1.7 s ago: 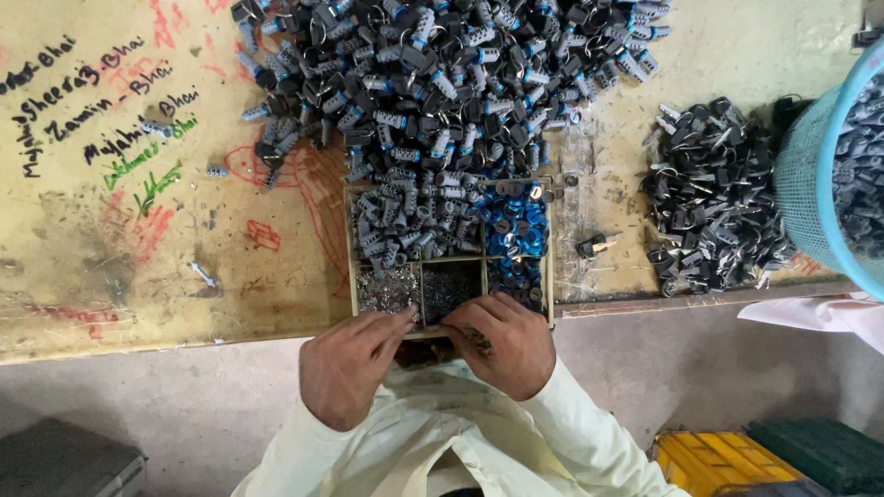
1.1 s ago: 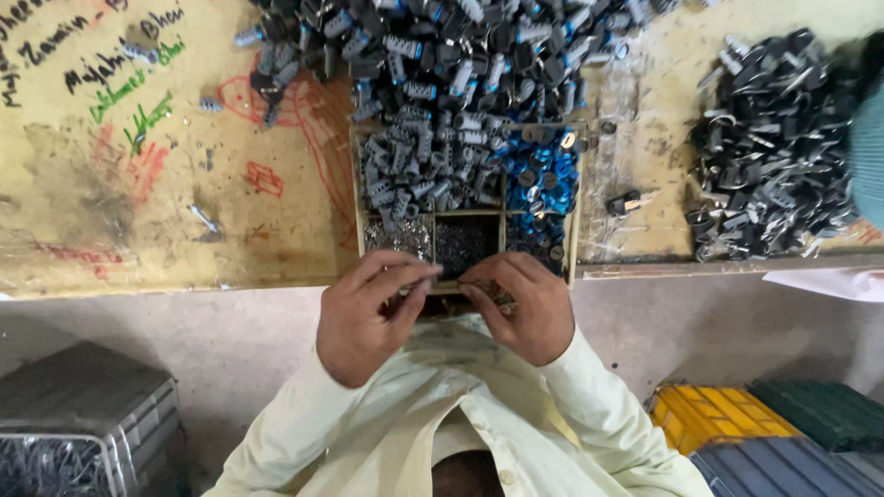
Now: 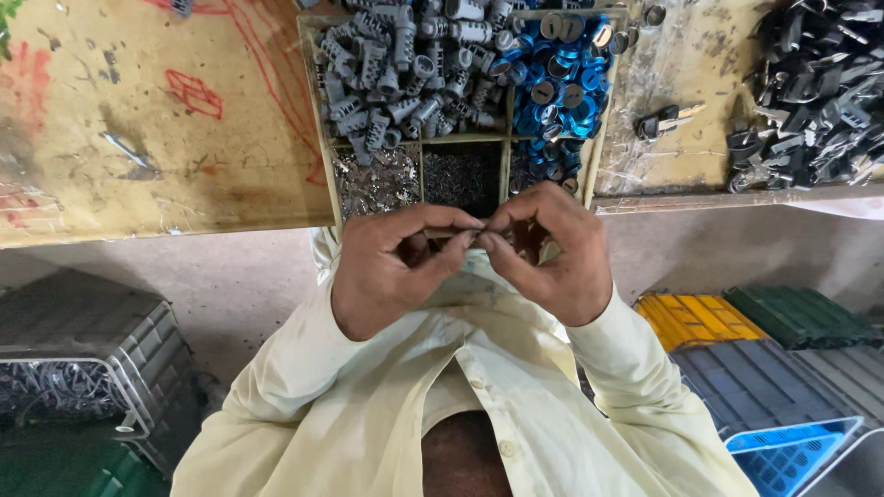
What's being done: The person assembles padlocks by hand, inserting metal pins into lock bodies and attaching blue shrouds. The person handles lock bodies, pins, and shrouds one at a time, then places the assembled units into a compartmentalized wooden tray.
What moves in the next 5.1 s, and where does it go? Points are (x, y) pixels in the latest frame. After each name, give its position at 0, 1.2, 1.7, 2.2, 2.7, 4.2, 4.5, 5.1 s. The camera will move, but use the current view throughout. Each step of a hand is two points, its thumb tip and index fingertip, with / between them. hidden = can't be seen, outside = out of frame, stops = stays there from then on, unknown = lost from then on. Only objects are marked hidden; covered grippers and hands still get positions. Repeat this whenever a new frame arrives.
small dark metal disc: hidden hidden (537, 203) (518, 235) (503, 233) (458, 249) hidden hidden
left hand: (460, 247)/(464, 223) (477, 256)/(481, 233) (493, 257)/(499, 238) (499, 235)/(513, 234) (490, 244)/(495, 229) (459, 267)/(442, 249) (471, 254)/(456, 233) (464, 259)/(475, 229)
right hand: (485, 238)/(500, 224) (533, 199)/(534, 195) (542, 204)/(549, 194) (519, 240)/(541, 234) (499, 237)/(525, 228) (487, 241)/(484, 234) (498, 239)/(497, 222) (543, 170)/(561, 156)

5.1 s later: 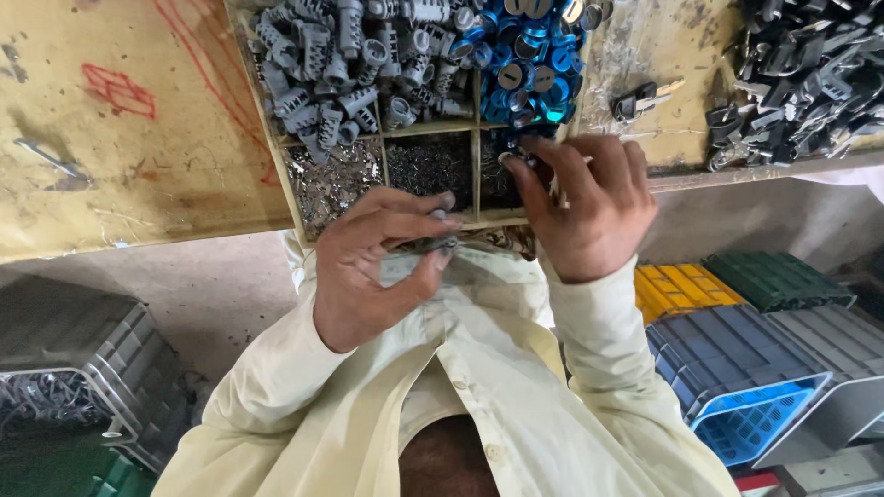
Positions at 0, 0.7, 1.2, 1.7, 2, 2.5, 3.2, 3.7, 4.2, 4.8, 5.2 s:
pair of black-headed keys on a ring: (639, 101) (639, 101) (639, 101) (652, 128) (629, 210) (515, 231) (504, 287) (622, 116) stops
grey slotted lock cylinder: (442, 235) (480, 230) (474, 268) (496, 261) (501, 260) (466, 250) (554, 189) (630, 137) stops
blue round lock cap: hidden hidden (486, 278) (510, 265) (518, 266) (477, 253) (554, 187) (620, 131) stops
left hand: (437, 260)/(445, 227) (470, 255)/(481, 209) (468, 292)/(481, 275) (500, 278)/(515, 247) (504, 280)/(524, 252) (465, 267)/(478, 245) (479, 296)/(489, 272) (348, 212)/(337, 201) (375, 245)/(372, 223) (386, 231)/(387, 209) (330, 217)/(324, 201)
right hand: (516, 157)/(534, 142) (512, 221)/(522, 221) (501, 272)/(502, 259) (682, 147)/(700, 144) (641, 260)/(675, 190) (499, 241)/(560, 212) (527, 277)/(548, 252) (524, 155)/(525, 146) (429, 210)/(430, 200) (446, 210)/(450, 196) (408, 189)/(401, 174)

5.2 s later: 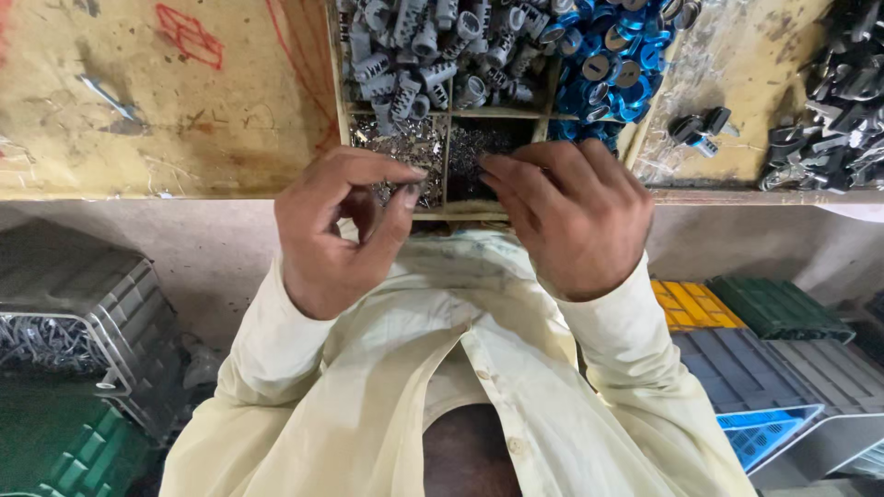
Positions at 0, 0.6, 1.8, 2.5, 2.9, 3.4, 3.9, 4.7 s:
small dark metal disc: hidden hidden hidden hidden hidden hidden (550, 183) (546, 227)
left hand: (408, 194)/(408, 176) (480, 222)/(491, 196) (479, 236)/(485, 218) (515, 247)/(520, 229) (525, 246)/(529, 229) (614, 385)/(656, 387) (705, 393)/(778, 419) (522, 234)/(540, 230)
right hand: (486, 175)/(485, 158) (521, 210)/(533, 200) (538, 205)/(544, 191) (570, 195)/(578, 188) (570, 186)/(579, 179) (561, 192)/(567, 184) (558, 187)/(566, 182) (551, 229)/(581, 231)

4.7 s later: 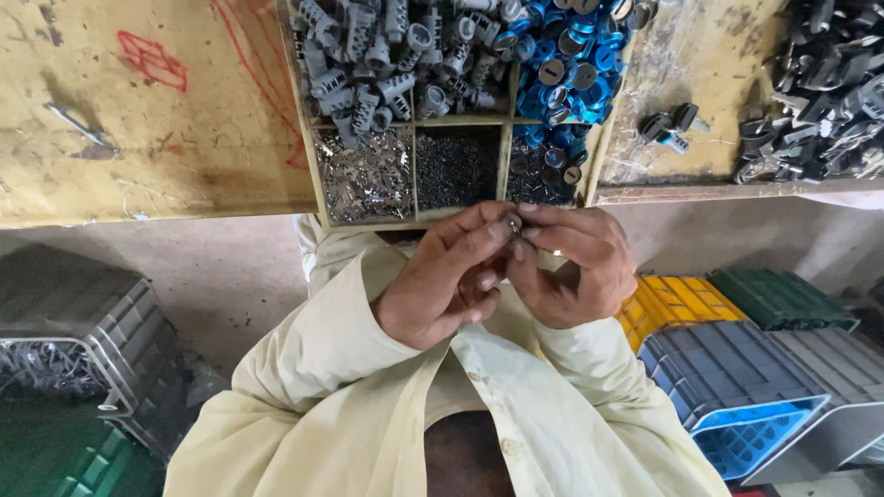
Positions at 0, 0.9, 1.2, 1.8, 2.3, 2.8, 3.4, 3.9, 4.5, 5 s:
pair of black-headed keys on a ring: (668, 121) (668, 121) (668, 121) (668, 121) (668, 121) (668, 121) (668, 121) (668, 121) (661, 135) (556, 244)
grey slotted lock cylinder: (677, 144) (677, 144) (677, 144) (677, 144) (677, 144) (677, 144) (677, 144) (677, 144) (600, 179) (532, 210)
grey slotted lock cylinder: hidden hidden (408, 146) (462, 239) (490, 233) (465, 226) (515, 235) (506, 245) (524, 277) (518, 266)
blue round lock cap: hidden hidden hidden hidden hidden hidden (529, 238) (515, 247) (535, 283) (531, 271)
small dark metal disc: (512, 224) (412, 250) (384, 223) (443, 240) hidden hidden hidden hidden hidden hidden
left hand: (490, 232)/(510, 227) (396, 260)/(406, 244) (380, 234)/(380, 216) (438, 257)/(425, 241) (466, 274)/(467, 240) (454, 253)/(464, 221) (494, 269)/(517, 235) (488, 263)/(505, 222) (517, 298)/(538, 267) (512, 282)/(529, 253)
right hand: (517, 226)/(543, 225) (436, 270)/(428, 238) (434, 169)/(441, 158) (476, 240)/(477, 225) (495, 234)/(511, 210) (552, 159)/(567, 147) (526, 254)/(555, 232) (532, 249)/(540, 235) (715, 141)/(713, 124) (569, 268)/(620, 246)

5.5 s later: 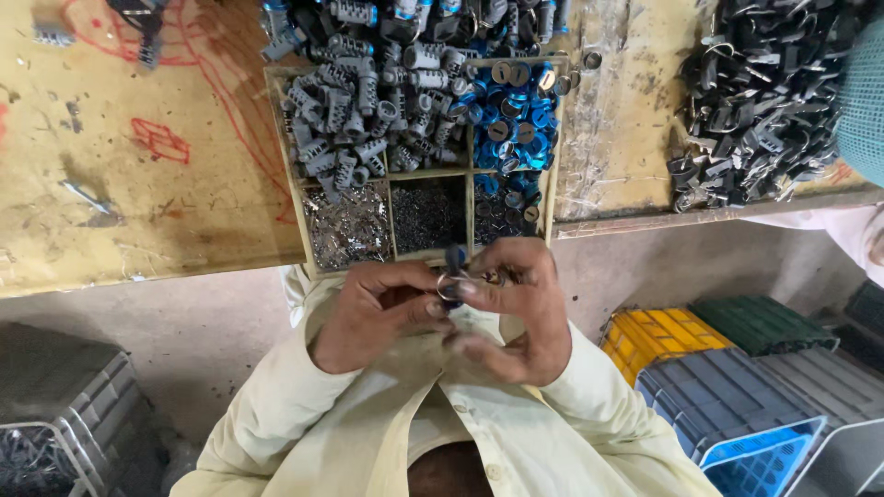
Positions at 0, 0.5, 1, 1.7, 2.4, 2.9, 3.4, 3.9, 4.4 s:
left hand: (437, 311)/(447, 296) (372, 296)/(358, 273) (355, 261)/(341, 248) (385, 277)/(384, 255) (385, 272)/(382, 254) (393, 266)/(392, 246) (420, 269)/(427, 250) (409, 261)/(409, 242) (433, 274)/(440, 252)
right hand: (471, 331)/(484, 295) (494, 201)/(538, 154) (434, 246)/(426, 210) (431, 244)/(420, 228) (423, 239)/(422, 225) (438, 246)/(436, 234) (462, 266)/(472, 226) (456, 252)/(453, 217) (473, 275)/(487, 226)

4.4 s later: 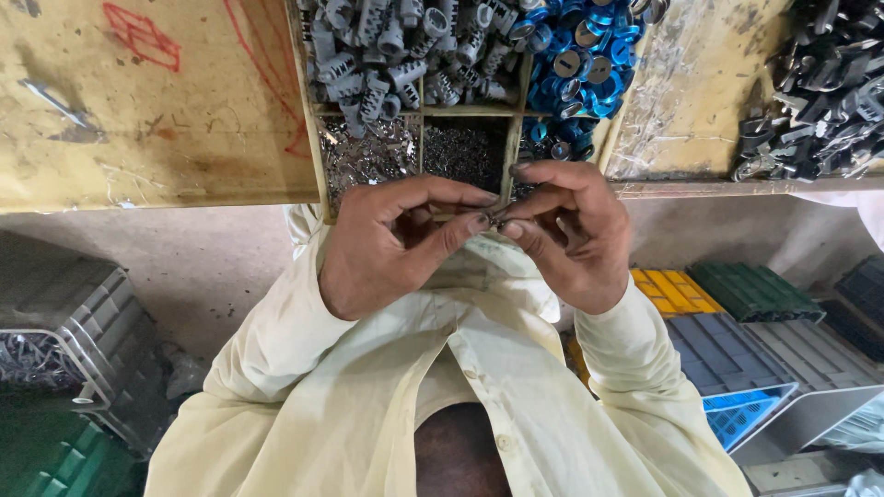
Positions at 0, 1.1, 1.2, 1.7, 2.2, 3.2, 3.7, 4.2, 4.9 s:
small dark metal disc: hidden hidden hidden hidden (524, 227) (554, 225) (558, 222) (562, 236) (433, 211)
left hand: (473, 226)/(480, 201) (456, 233)/(458, 218) (453, 228)/(455, 213) (483, 243)/(489, 227) (501, 225)/(520, 216) (537, 231)/(555, 228) (540, 227)/(557, 221) (552, 243)/(551, 232) (418, 216)/(426, 206)
right hand: (511, 229)/(535, 173) (502, 191)/(498, 176) (534, 178)/(534, 171) (530, 190)/(534, 187) (539, 230)/(560, 229) (571, 230)/(585, 226) (568, 224)/(588, 222) (564, 226)/(592, 241) (485, 109)/(478, 78)

